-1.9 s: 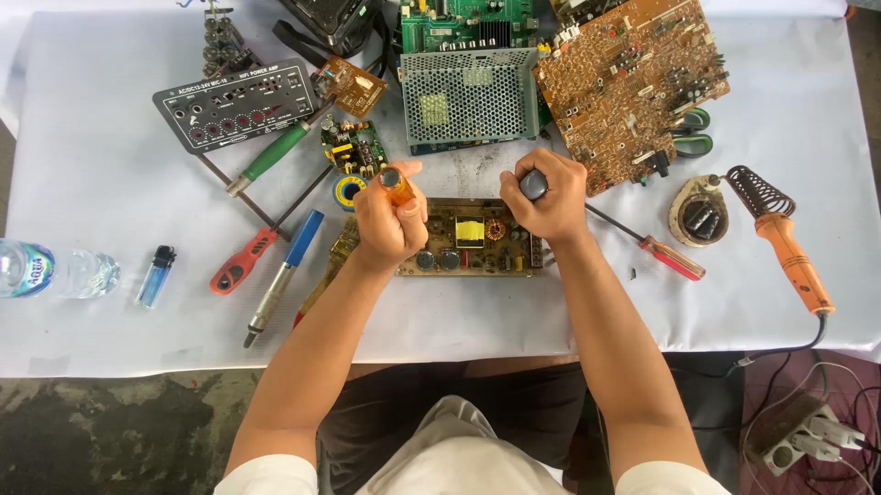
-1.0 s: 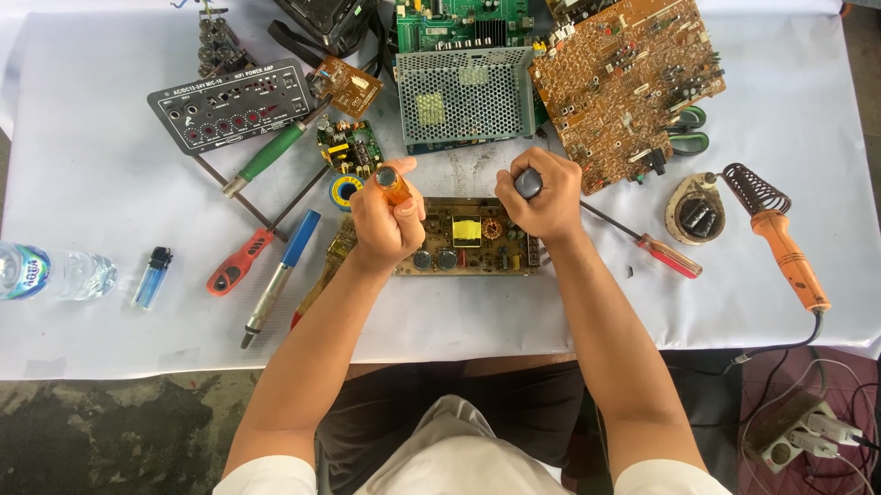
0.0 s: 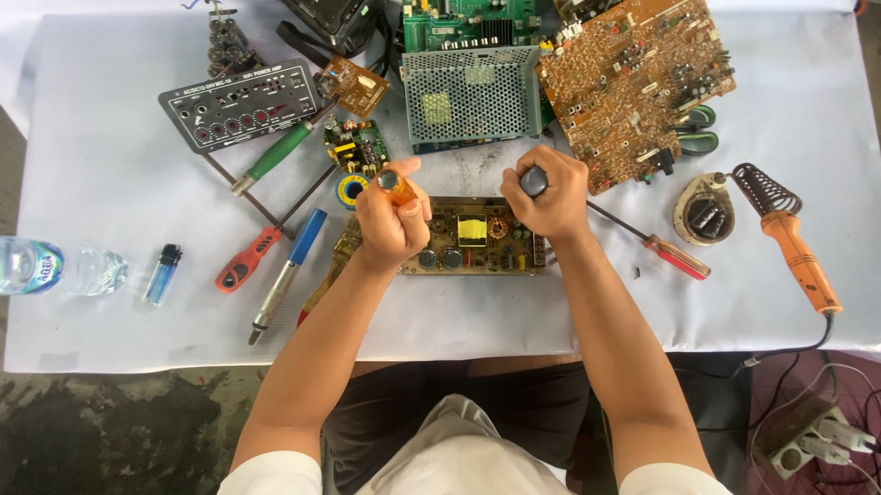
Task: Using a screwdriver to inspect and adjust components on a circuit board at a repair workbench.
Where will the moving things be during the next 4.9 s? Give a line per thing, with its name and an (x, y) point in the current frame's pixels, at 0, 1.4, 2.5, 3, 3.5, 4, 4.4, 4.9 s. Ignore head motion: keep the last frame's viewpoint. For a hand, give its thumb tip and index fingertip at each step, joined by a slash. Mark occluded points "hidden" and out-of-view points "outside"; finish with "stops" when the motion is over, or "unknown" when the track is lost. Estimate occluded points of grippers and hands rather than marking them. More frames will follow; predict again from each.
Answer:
left hand: (411, 206)/(417, 164) (403, 193)/(399, 153) stops

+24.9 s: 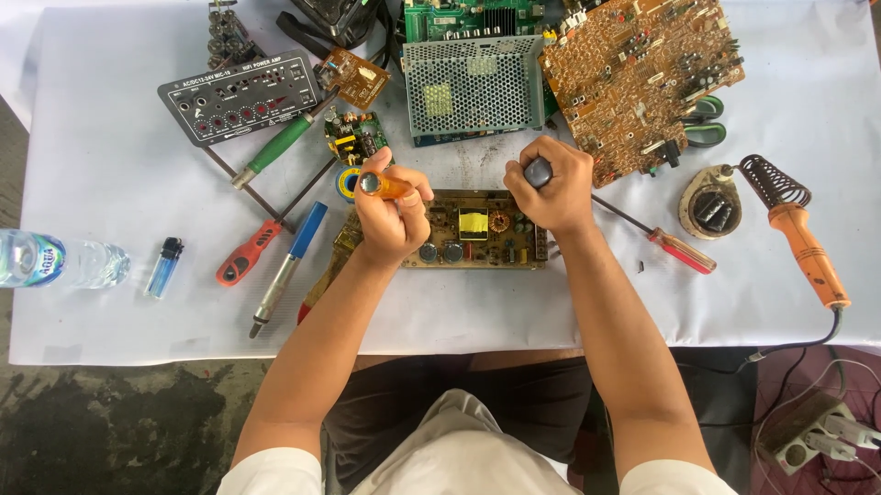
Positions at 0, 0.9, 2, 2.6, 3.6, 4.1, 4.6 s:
left hand: (408, 192)/(390, 151) (419, 187)/(404, 146) stops

